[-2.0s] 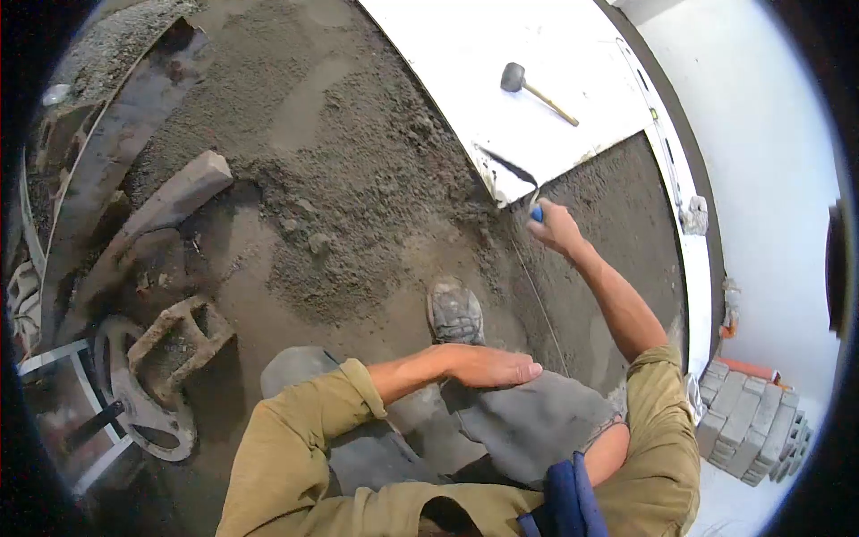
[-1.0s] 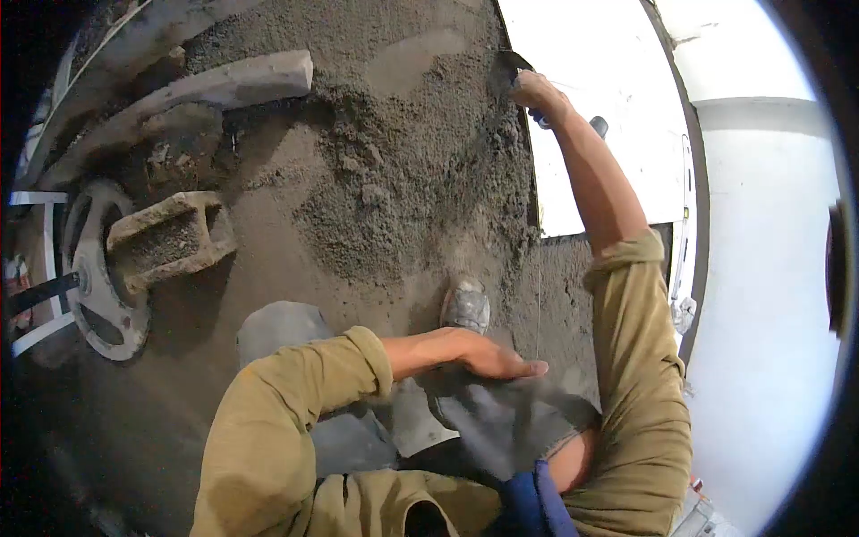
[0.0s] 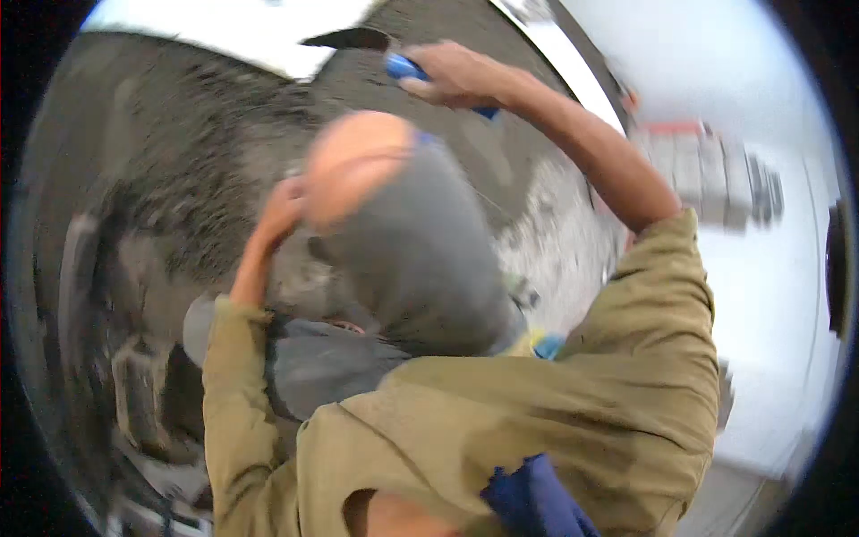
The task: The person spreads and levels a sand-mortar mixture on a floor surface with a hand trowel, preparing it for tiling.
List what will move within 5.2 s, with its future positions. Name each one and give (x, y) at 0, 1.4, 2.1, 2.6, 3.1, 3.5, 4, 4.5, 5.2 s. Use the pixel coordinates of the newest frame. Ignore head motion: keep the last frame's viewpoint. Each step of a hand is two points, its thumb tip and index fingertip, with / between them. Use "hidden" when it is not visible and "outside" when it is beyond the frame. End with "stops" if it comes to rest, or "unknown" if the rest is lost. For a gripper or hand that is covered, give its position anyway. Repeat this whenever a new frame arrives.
blue-handled steel trowel: (387, 51) (381, 100) (306, 99) (272, 135) (219, 117) (182, 157) (150, 204) (154, 190) (185, 62)
left hand: (322, 192)/(332, 187) (374, 173)/(392, 206) (367, 164)/(389, 191) (360, 172)/(387, 190) (348, 170)/(382, 188) (344, 167)/(379, 181) (357, 201)/(374, 185) (360, 197)/(374, 202) (343, 173)/(372, 181)
right hand: (406, 86)/(416, 73) (390, 119)/(401, 110) (312, 123)/(321, 115) (277, 130)/(298, 132) (221, 111)/(229, 112) (185, 159)/(206, 149) (152, 202)/(165, 185) (159, 189)/(172, 171) (189, 73)/(197, 68)

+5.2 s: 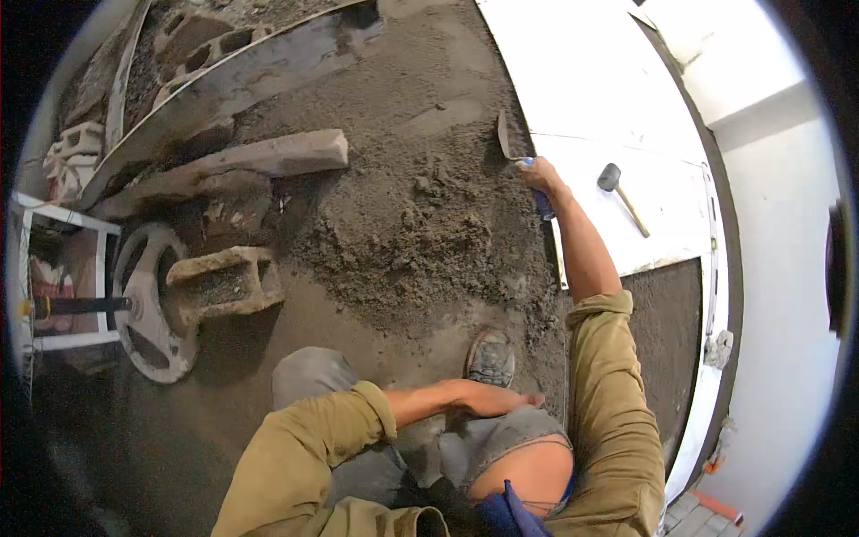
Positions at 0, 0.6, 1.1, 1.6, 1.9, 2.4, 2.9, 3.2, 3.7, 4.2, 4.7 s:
blue-handled steel trowel: (515, 160) (428, 199) (402, 227) (426, 267) (374, 264) (342, 254) (353, 227) (329, 219) (352, 237) (346, 328) (415, 202)
left hand: (534, 402)/(534, 417) (534, 411)/(541, 412) (516, 428)/(526, 424) (518, 438)/(534, 435) (513, 438)/(523, 434) (522, 423)/(542, 416) (512, 426)/(529, 418) (513, 426)/(527, 429) (514, 429)/(532, 426) (509, 437)/(523, 436) (511, 426)/(520, 423)
right hand: (510, 172)/(516, 174) (433, 210)/(450, 207) (400, 238)/(418, 248) (424, 279)/(439, 282) (379, 272)/(398, 273) (351, 266)/(363, 256) (357, 231)/(350, 217) (337, 228)/(347, 214) (357, 245)/(376, 242) (368, 333)/(370, 318) (422, 214)/(437, 211)

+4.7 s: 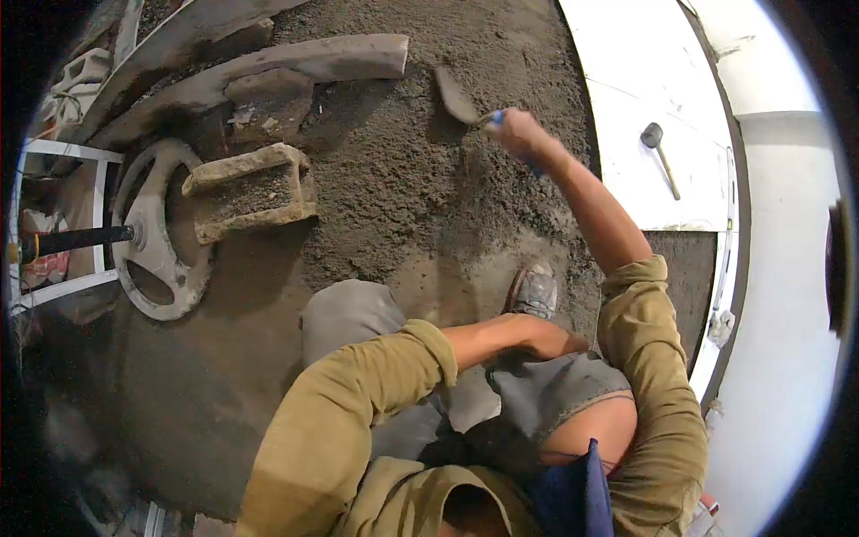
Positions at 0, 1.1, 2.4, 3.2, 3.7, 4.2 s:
blue-handled steel trowel: (481, 119) (563, 168) (554, 136) (475, 75) (531, 96) (567, 101)
left hand: (574, 358)/(577, 356) (594, 355)/(576, 365) (546, 390)/(548, 362) outside outside outside/(477, 528)
right hand: (488, 131)/(501, 132) (570, 182)/(581, 185) (546, 143)/(556, 143) (478, 98)/(481, 89) (512, 92)/(524, 98) (553, 102)/(567, 104)

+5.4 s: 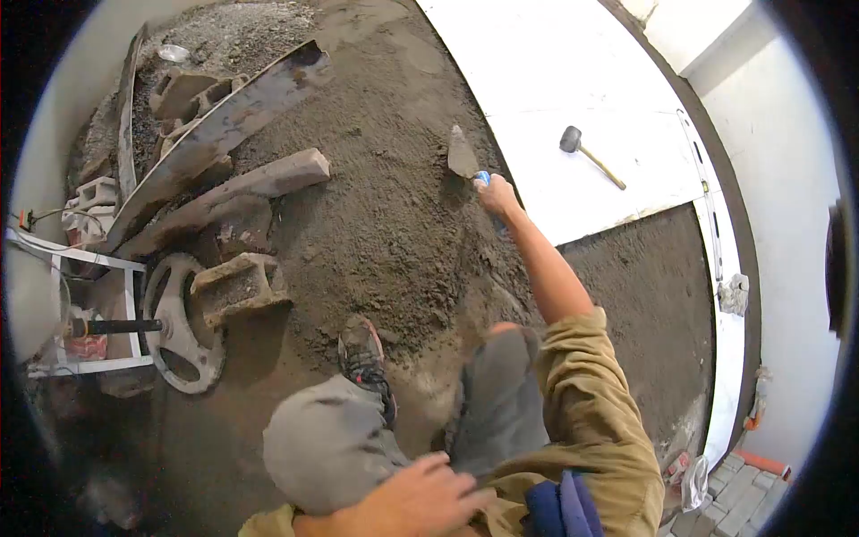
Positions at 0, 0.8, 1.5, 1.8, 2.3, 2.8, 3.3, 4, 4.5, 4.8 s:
blue-handled steel trowel: (472, 173) (381, 137) (388, 122) (442, 144) (461, 180) (472, 226) (389, 168) (441, 238) (475, 240) (433, 251)
left hand: (458, 499)/(481, 482) (385, 476)/(379, 451) (383, 475)/(380, 447) (388, 465)/(380, 441) (397, 470)/(411, 450) (427, 498)/(447, 478) (429, 499)/(434, 482) (386, 490)/(390, 476) (403, 499)/(427, 481) (412, 513)/(440, 498)
right hand: (475, 180)/(487, 187) (378, 152)/(387, 149) (376, 136)/(391, 129) (416, 141)/(432, 144) (442, 183)/(460, 186) (450, 228)/(466, 228) (389, 179)/(401, 176) (463, 240)/(464, 229) (495, 245)/(495, 234) (450, 256)/(456, 249)

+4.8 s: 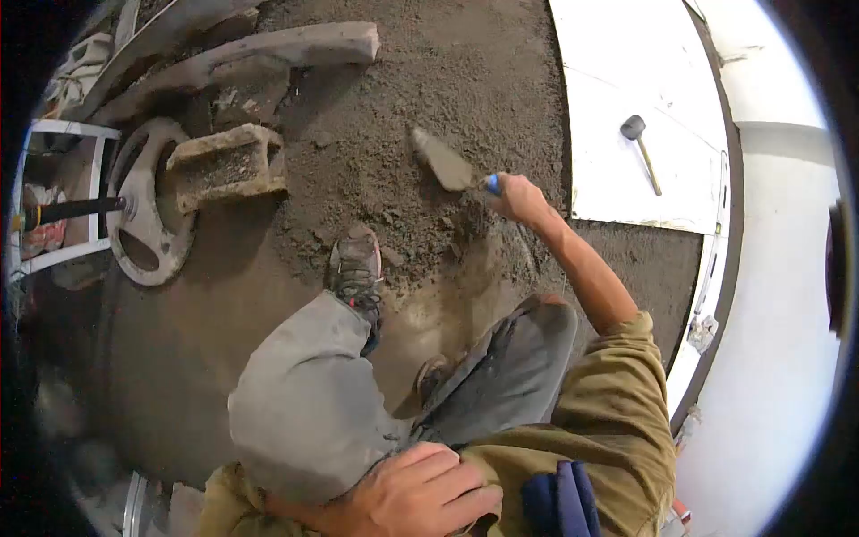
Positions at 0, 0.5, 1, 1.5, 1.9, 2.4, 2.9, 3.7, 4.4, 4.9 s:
blue-handled steel trowel: (475, 180) (466, 217) (524, 214) (538, 154) (524, 235) (534, 256) (554, 237) (482, 229) (571, 102) (574, 55)
left hand: (466, 511)/(502, 496) (485, 507)/(517, 495) (478, 502)/(502, 486) (506, 504)/(528, 495) (507, 504)/(535, 495) (507, 504)/(535, 497) (490, 504)/(526, 497) (484, 512)/(515, 501) (440, 512)/(460, 485) (400, 489)/(401, 468)
right hand: (493, 193)/(499, 187) (457, 234)/(474, 233) (512, 216)/(518, 226) (530, 151)/(530, 166) (513, 239)/(519, 248) (528, 266)/(537, 272) (551, 246)/(558, 252) (481, 243)/(491, 243) (568, 101)/(576, 114) (574, 63)/(586, 70)

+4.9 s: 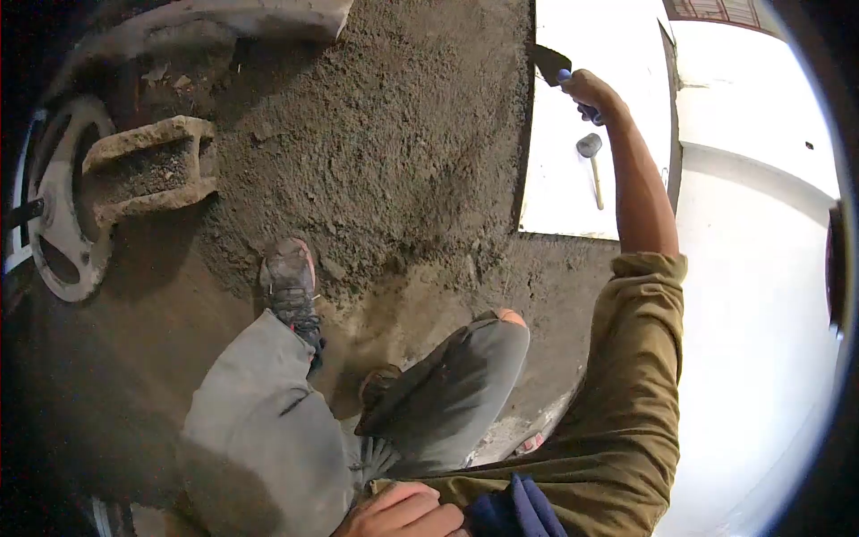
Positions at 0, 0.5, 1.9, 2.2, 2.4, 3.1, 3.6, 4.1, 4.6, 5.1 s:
blue-handled steel trowel: (562, 77) (549, 80) (567, 240) (560, 225) (559, 239) (580, 145) (517, 213) (489, 239) (514, 142) (484, 137)
left hand: outside outside/(439, 533) outside outside/(473, 532) outside/(471, 528) (464, 536)/(463, 525) outside/(512, 523) (506, 533)/(517, 513) outside/(496, 523) outside
right hand: (561, 85)/(570, 94) (558, 95)/(555, 97) (584, 244)/(589, 247) (571, 227)/(580, 232) (571, 233)/(591, 244) (593, 159)/(599, 165) (516, 223)/(519, 230) (502, 248)/(511, 243) (517, 148)/(524, 160) (487, 151)/(495, 151)

